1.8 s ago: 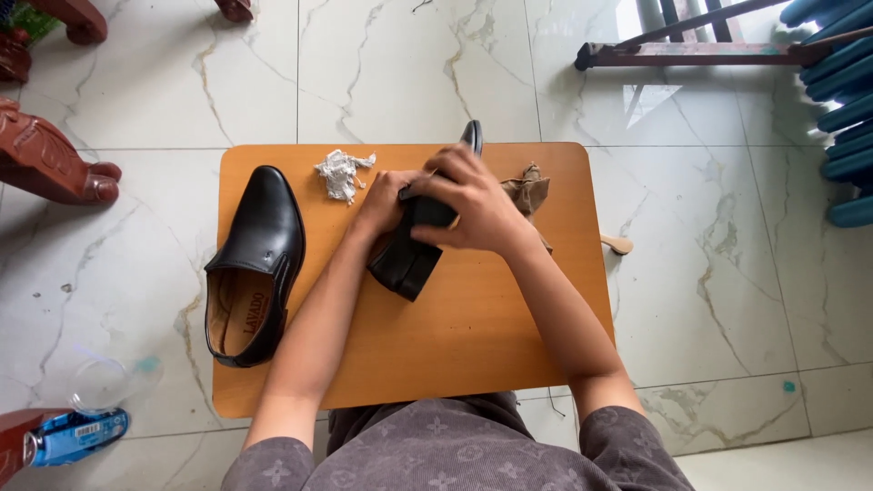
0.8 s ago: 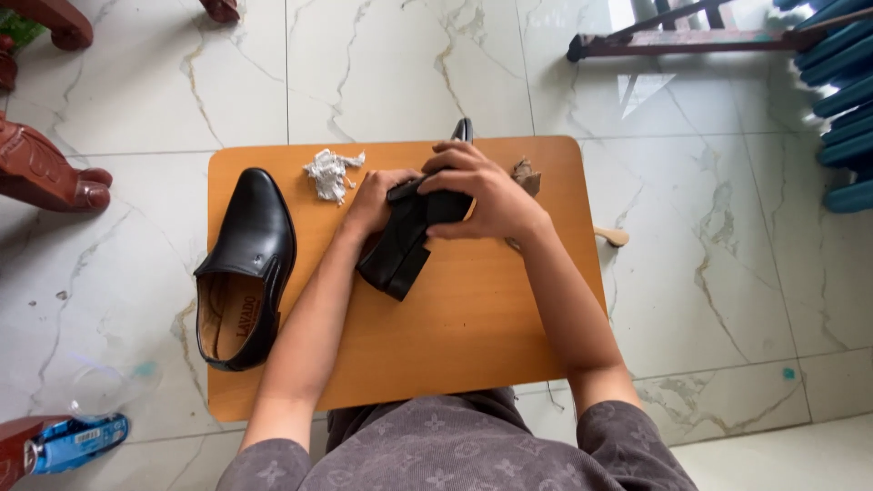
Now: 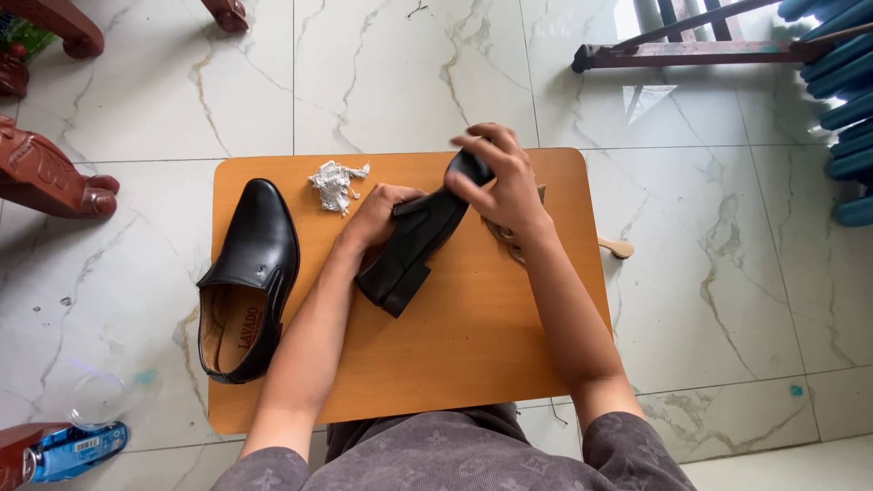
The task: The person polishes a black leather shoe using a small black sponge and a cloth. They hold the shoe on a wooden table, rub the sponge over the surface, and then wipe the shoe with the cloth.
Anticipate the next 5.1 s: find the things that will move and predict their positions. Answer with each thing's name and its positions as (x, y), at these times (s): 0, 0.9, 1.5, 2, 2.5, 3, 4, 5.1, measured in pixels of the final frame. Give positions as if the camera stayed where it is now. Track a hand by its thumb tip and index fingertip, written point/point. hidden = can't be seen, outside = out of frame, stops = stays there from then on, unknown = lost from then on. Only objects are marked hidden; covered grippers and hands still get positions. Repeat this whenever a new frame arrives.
black leather shoe: (423, 235) (426, 246) (425, 243) (418, 241) (423, 246) (429, 247) (430, 255) (427, 231)
black oval polishing sponge: (469, 169) (494, 165) (497, 174) (513, 165) (521, 163) (501, 169) (520, 206) (487, 172)
left hand: (416, 214)/(432, 212) (406, 231)/(427, 229) (414, 228)/(420, 230) (413, 219)/(432, 204) (415, 231)/(437, 217) (412, 233)/(432, 224) (413, 246)/(433, 230) (421, 222)/(430, 205)
right hand: (446, 177)/(450, 142) (474, 162)/(473, 146) (475, 175)/(474, 160) (505, 164)/(493, 141) (568, 149)/(514, 128) (511, 161)/(482, 152) (554, 216)/(503, 187) (500, 154)/(471, 158)

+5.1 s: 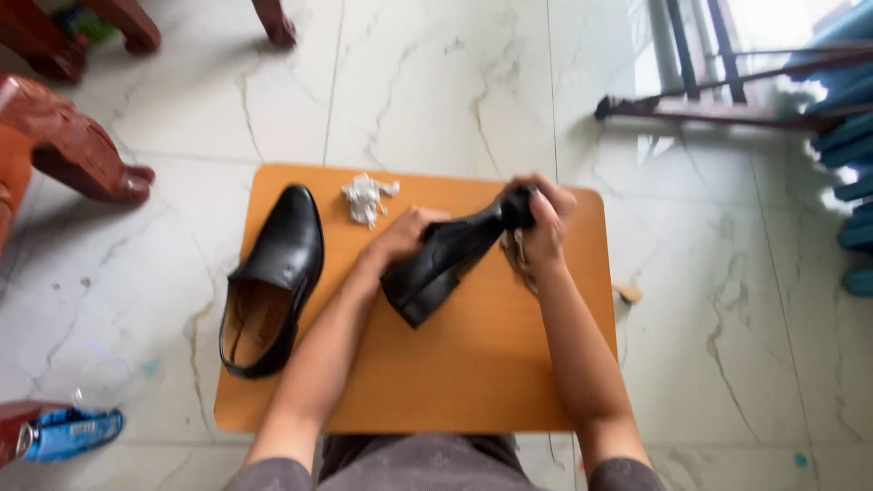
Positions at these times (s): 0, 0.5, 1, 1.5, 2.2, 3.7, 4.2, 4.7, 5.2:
black leather shoe: (447, 256) (449, 258) (452, 254) (460, 264) (456, 262) (498, 274) (447, 285) (433, 285) (426, 286)
black oval polishing sponge: (518, 207) (526, 209) (530, 228) (514, 215) (528, 217) (491, 208) (471, 234) (466, 224) (462, 238)
left hand: (442, 247)/(453, 232) (426, 242)/(455, 229) (428, 252)/(451, 231) (429, 256)/(455, 244) (441, 256)/(452, 253) (491, 259)/(496, 224) (457, 234)/(466, 187) (447, 220)/(461, 193) (440, 218)/(457, 194)
right hand: (533, 192)/(503, 192) (548, 209)/(509, 188) (562, 236)/(519, 207) (531, 203)/(503, 198) (555, 216)/(514, 198) (492, 177)/(493, 203) (475, 228)/(468, 216) (483, 214)/(472, 208) (451, 235)/(460, 221)

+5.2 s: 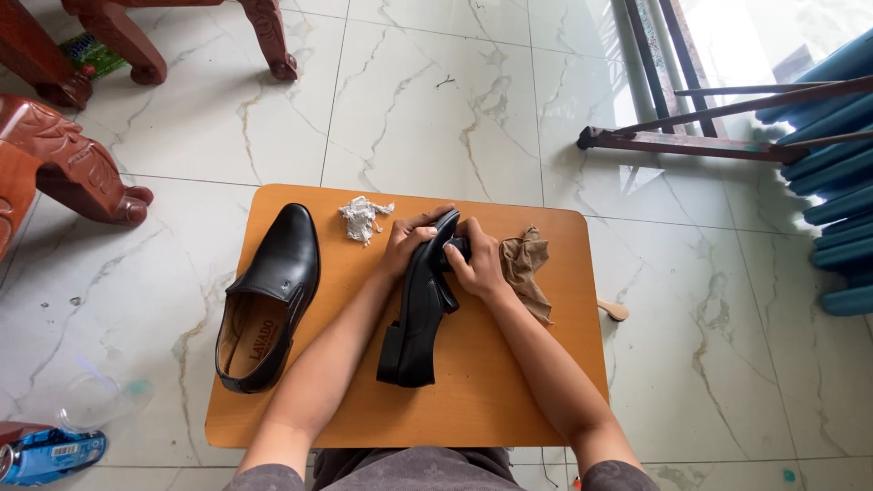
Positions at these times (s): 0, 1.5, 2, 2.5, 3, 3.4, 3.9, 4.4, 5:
black oval polishing sponge: (457, 251) (440, 268) (457, 241) (479, 221) (459, 248) (464, 239) (449, 250) (446, 247) (451, 241)
left hand: (435, 232)/(451, 210) (436, 229)/(452, 212) (439, 231)/(454, 212) (443, 231)/(456, 214) (442, 228)/(453, 212) (445, 227)/(456, 212) (438, 221)/(434, 205) stops
right hand: (446, 248)/(455, 235) (435, 277)/(451, 262) (464, 234)/(458, 231) (506, 202)/(485, 220) (470, 233)/(458, 197) (485, 220)/(475, 202) (464, 228)/(453, 211) (461, 231)/(452, 219) (465, 222)/(459, 226)

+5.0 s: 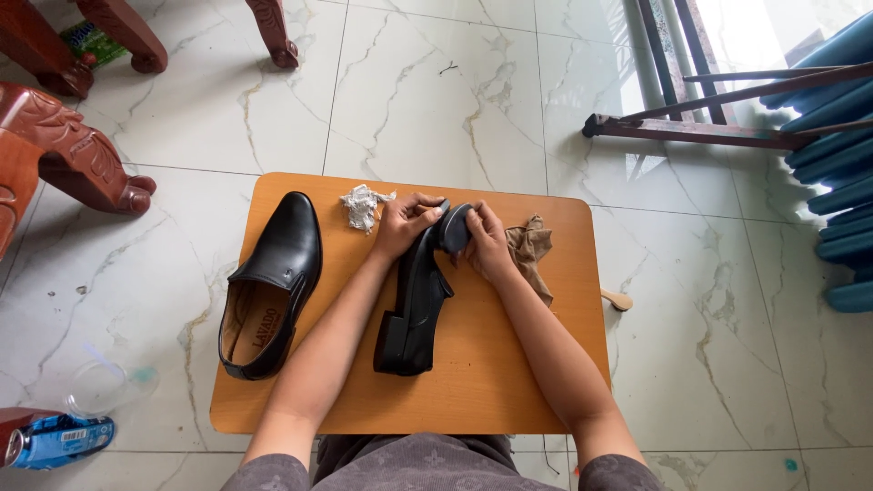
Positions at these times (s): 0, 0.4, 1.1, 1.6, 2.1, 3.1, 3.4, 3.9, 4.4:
black oval polishing sponge: (456, 229) (454, 227) (447, 241) (441, 251) (453, 232) (450, 244) (454, 233) (445, 249) (438, 265)
right hand: (471, 209)/(464, 214) (473, 208)/(467, 214) (458, 221)/(457, 228) (450, 231)/(450, 233) (467, 213)/(463, 224) (464, 227)/(465, 226) (470, 217)/(469, 220) (459, 230)/(458, 229) (448, 243)/(448, 237)

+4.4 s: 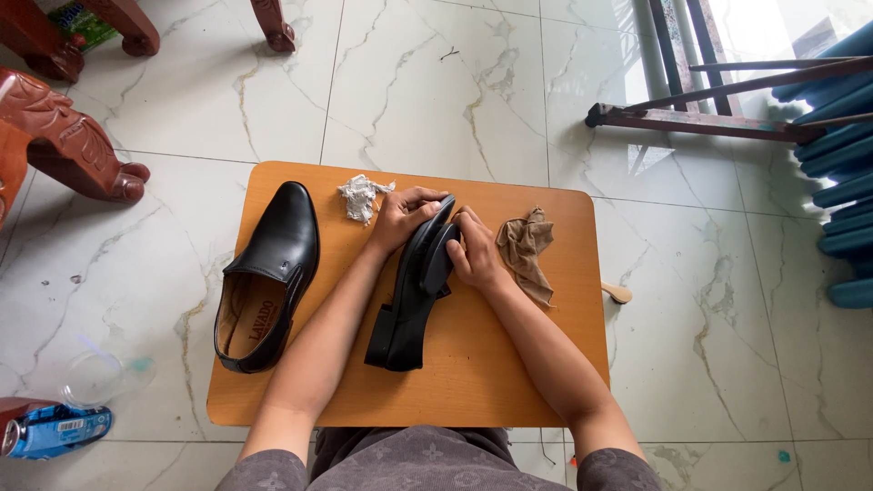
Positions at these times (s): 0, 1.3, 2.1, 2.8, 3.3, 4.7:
black oval polishing sponge: (438, 259) (443, 250) (446, 247) (453, 230) stops
right hand: (448, 237)/(449, 231) (456, 229)/(456, 228) (459, 227)/(462, 225) (469, 213)/(470, 218) stops

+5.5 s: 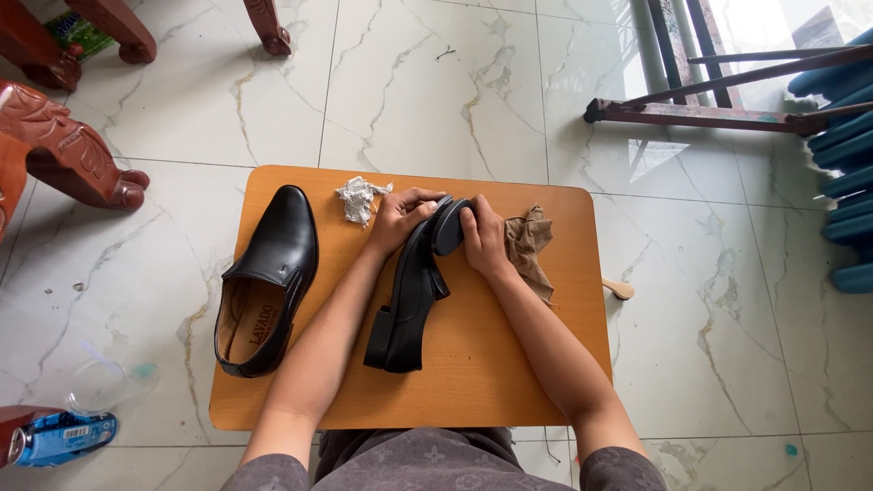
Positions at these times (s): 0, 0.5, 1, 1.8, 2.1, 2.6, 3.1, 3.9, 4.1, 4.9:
black oval polishing sponge: (450, 226) (451, 228) (453, 230) (452, 224) (449, 227) (447, 228) (433, 253) (433, 251) (446, 230) (434, 249)
right hand: (465, 210)/(464, 216) (466, 210)/(465, 218) (469, 211)/(469, 218) (469, 207)/(471, 213) (463, 211)/(465, 216) (464, 211)/(467, 217) (445, 231)/(452, 230) (447, 231)/(453, 233) (459, 213)/(467, 221) (446, 228)/(455, 233)

